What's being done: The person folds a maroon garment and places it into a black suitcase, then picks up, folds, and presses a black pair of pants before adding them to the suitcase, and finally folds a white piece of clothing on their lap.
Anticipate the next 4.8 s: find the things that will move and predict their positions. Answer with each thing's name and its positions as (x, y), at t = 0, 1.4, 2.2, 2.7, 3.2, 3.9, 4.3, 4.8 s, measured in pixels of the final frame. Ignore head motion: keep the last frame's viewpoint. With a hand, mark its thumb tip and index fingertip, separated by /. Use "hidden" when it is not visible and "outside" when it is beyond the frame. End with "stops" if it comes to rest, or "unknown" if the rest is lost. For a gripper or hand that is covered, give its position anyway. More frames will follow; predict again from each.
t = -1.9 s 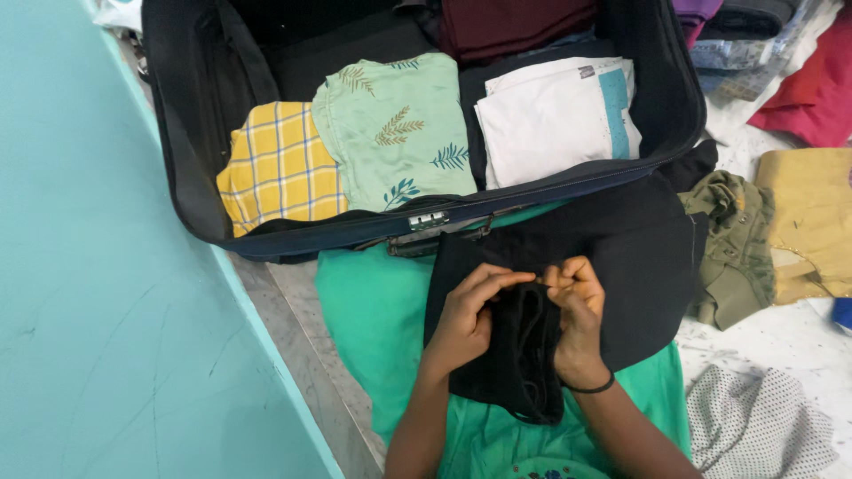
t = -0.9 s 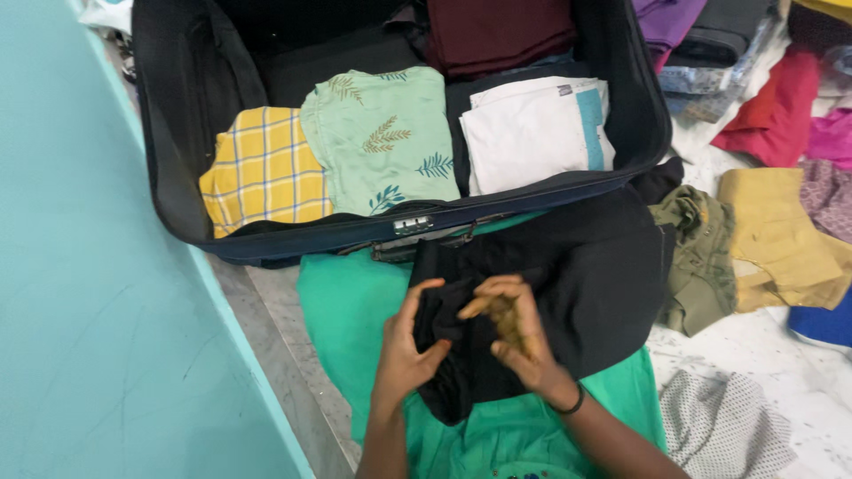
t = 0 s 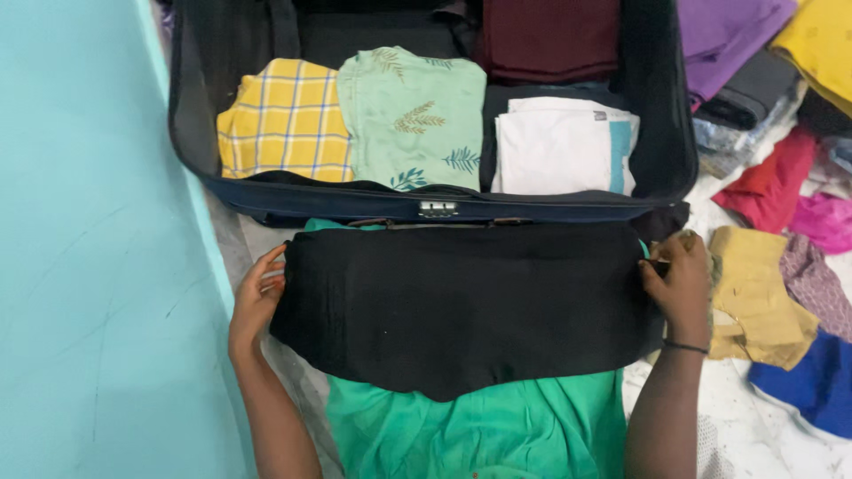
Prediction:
black pants: (459, 306) (465, 304) (482, 331) (488, 321) (471, 325) (464, 313) (475, 316) (359, 330)
left hand: (280, 289)/(283, 246) (263, 267)/(263, 258) (308, 267)/(315, 245) (287, 266)/(283, 248) (407, 340)/(424, 312) (284, 362)/(261, 333) (280, 348)/(213, 337) (151, 389)/(42, 405)
right hand: (643, 263)/(658, 257) (617, 260)/(645, 240) (660, 301)/(674, 289) (714, 294)/(725, 302) (659, 308)/(656, 303) (605, 304)/(626, 307) (649, 331)/(641, 331) (577, 327)/(596, 323)

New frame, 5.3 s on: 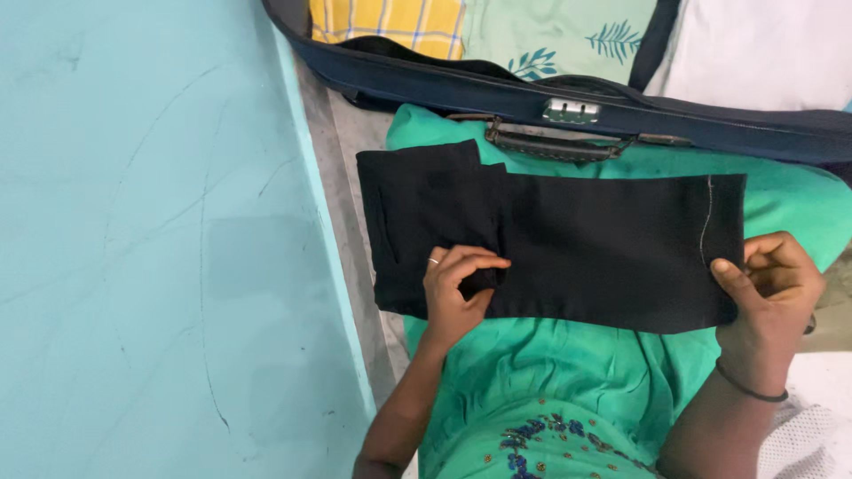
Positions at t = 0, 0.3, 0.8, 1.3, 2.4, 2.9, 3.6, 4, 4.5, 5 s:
black pants: (546, 242) (554, 239) (581, 248) (481, 249) (461, 225) (460, 247) (472, 248) (477, 243) (465, 216) (455, 214)
left hand: (486, 284)/(500, 261) (486, 298)/(519, 275) (520, 326)/(567, 292) (399, 354)/(425, 346) (456, 281)/(422, 227) (450, 276)/(415, 226) (420, 250)/(382, 196) (418, 239)/(395, 189) (401, 218)/(379, 168) (392, 262)/(408, 255)
right hand: (715, 263)/(737, 269) (724, 253)/(755, 259) (757, 243)/(806, 243) (410, 311)/(404, 294) (458, 292)/(455, 231) (472, 270)/(475, 215) (533, 211)/(531, 187) (555, 187)/(560, 160) (539, 201)/(566, 97) (530, 273)/(487, 253)

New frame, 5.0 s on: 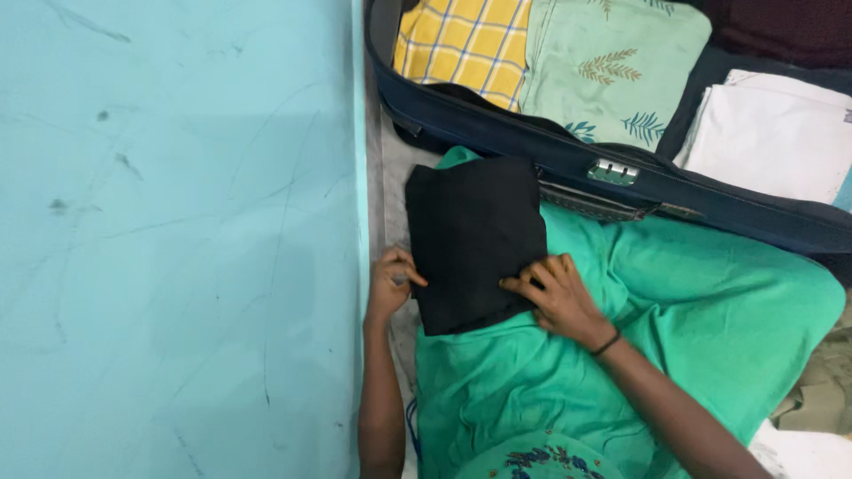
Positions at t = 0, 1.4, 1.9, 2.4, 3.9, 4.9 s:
black pants: (475, 243) (464, 251) stops
left hand: (405, 283)/(424, 277) (446, 236)/(423, 183) (443, 236)/(426, 182) (440, 236)/(425, 184) (459, 228)/(443, 180) (456, 229)/(444, 184)
right hand: (538, 303)/(504, 278) (468, 229)/(461, 176) (468, 231)/(463, 179) (472, 233)/(466, 182) (482, 227)/(482, 176) (495, 229)/(493, 181)

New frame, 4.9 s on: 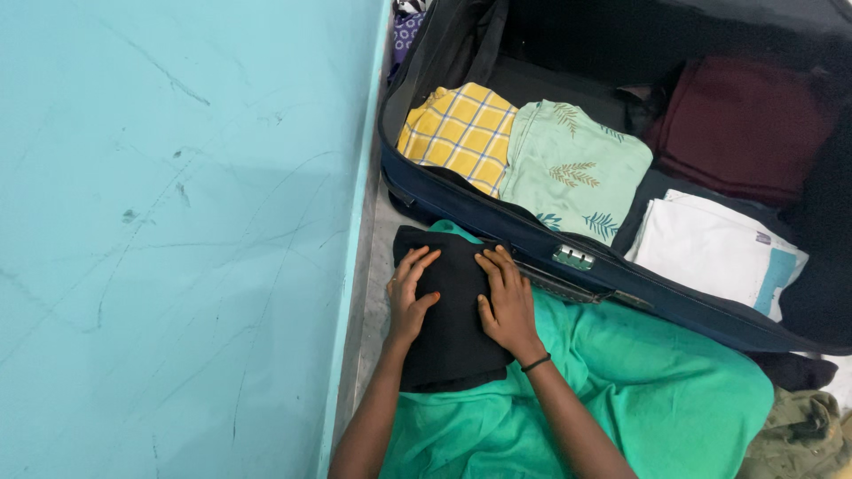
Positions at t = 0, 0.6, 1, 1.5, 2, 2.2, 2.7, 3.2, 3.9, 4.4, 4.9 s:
black pants: (450, 313) (446, 315) (448, 316) (456, 318) (468, 322) (473, 325) (613, 386) (624, 420) (719, 86) (596, 118) (592, 121)
left hand: (444, 295)/(437, 254) (400, 316)/(384, 279) (402, 321)/(387, 281) (408, 333)/(396, 279) (433, 359)/(405, 292) (441, 363)/(408, 302) (541, 427)/(574, 390) (563, 435)/(613, 437) (575, 240)/(609, 221) (566, 230)/(608, 219) (570, 227)/(614, 217)
right hand: (479, 297)/(480, 255) (482, 304)/(483, 262) (486, 308)/(489, 267) (498, 316)/(505, 276) (514, 327)/(519, 286) (516, 329)/(522, 287) (604, 395)/(598, 331) (614, 447)/(614, 401) (751, 85)/(770, 50) (609, 91)/(612, 74) (607, 97)/(609, 83)

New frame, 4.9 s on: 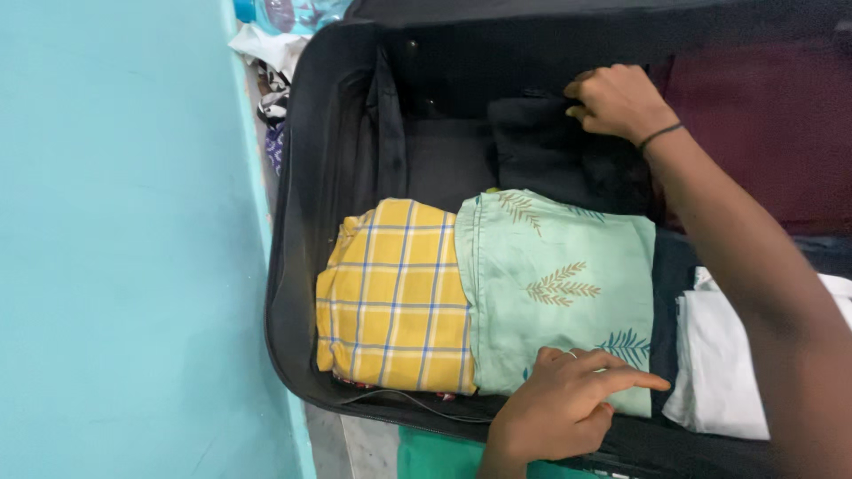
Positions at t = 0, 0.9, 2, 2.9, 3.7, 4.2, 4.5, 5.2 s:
black pants: (566, 153) (556, 145) (617, 141) stops
left hand: (601, 412)/(663, 389) (595, 406)/(656, 381) (624, 429)/(679, 417) outside/(693, 452) outside/(620, 460) (559, 472)/(576, 440) (512, 445)/(528, 410) (506, 440)/(530, 405)
right hand: (576, 114)/(572, 92) (550, 179)/(545, 122) (677, 465)/(687, 419) outside/(719, 462) outside outside outside outside

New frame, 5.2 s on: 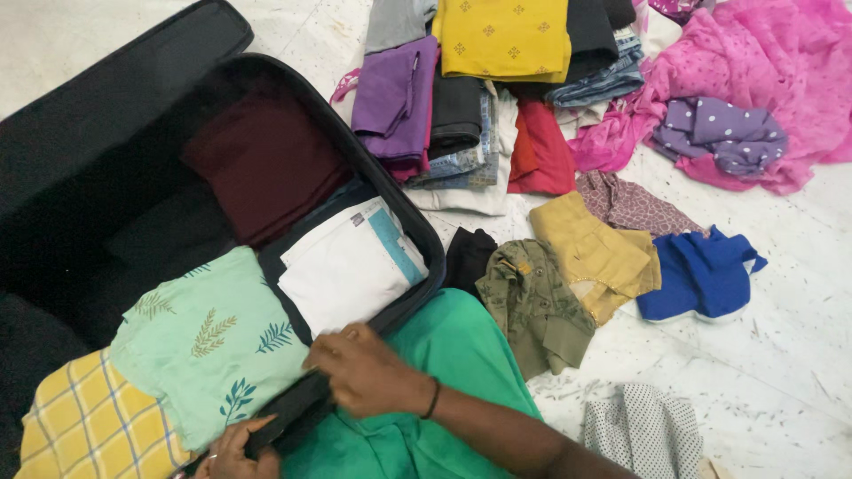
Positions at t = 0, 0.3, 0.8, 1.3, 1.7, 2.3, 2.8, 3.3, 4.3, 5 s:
plain white garment: (473, 200) (473, 200) (473, 200) (468, 200) (461, 204) (556, 156) outside outside outside outside
left hand: (263, 459)/(269, 421) (268, 449)/(272, 421) (261, 435)/(269, 413) (266, 440)/(270, 408) (267, 439)/(270, 407) (277, 422)/(277, 394) (421, 455)/(433, 410) outside outside outside
right hand: (343, 378)/(313, 360) (500, 137)/(491, 126) (514, 163)/(529, 144) (498, 180)/(505, 182) (482, 184)/(483, 183) (587, 116)/(585, 93) (573, 404)/(532, 335) outside/(395, 465) outside outside/(333, 451)

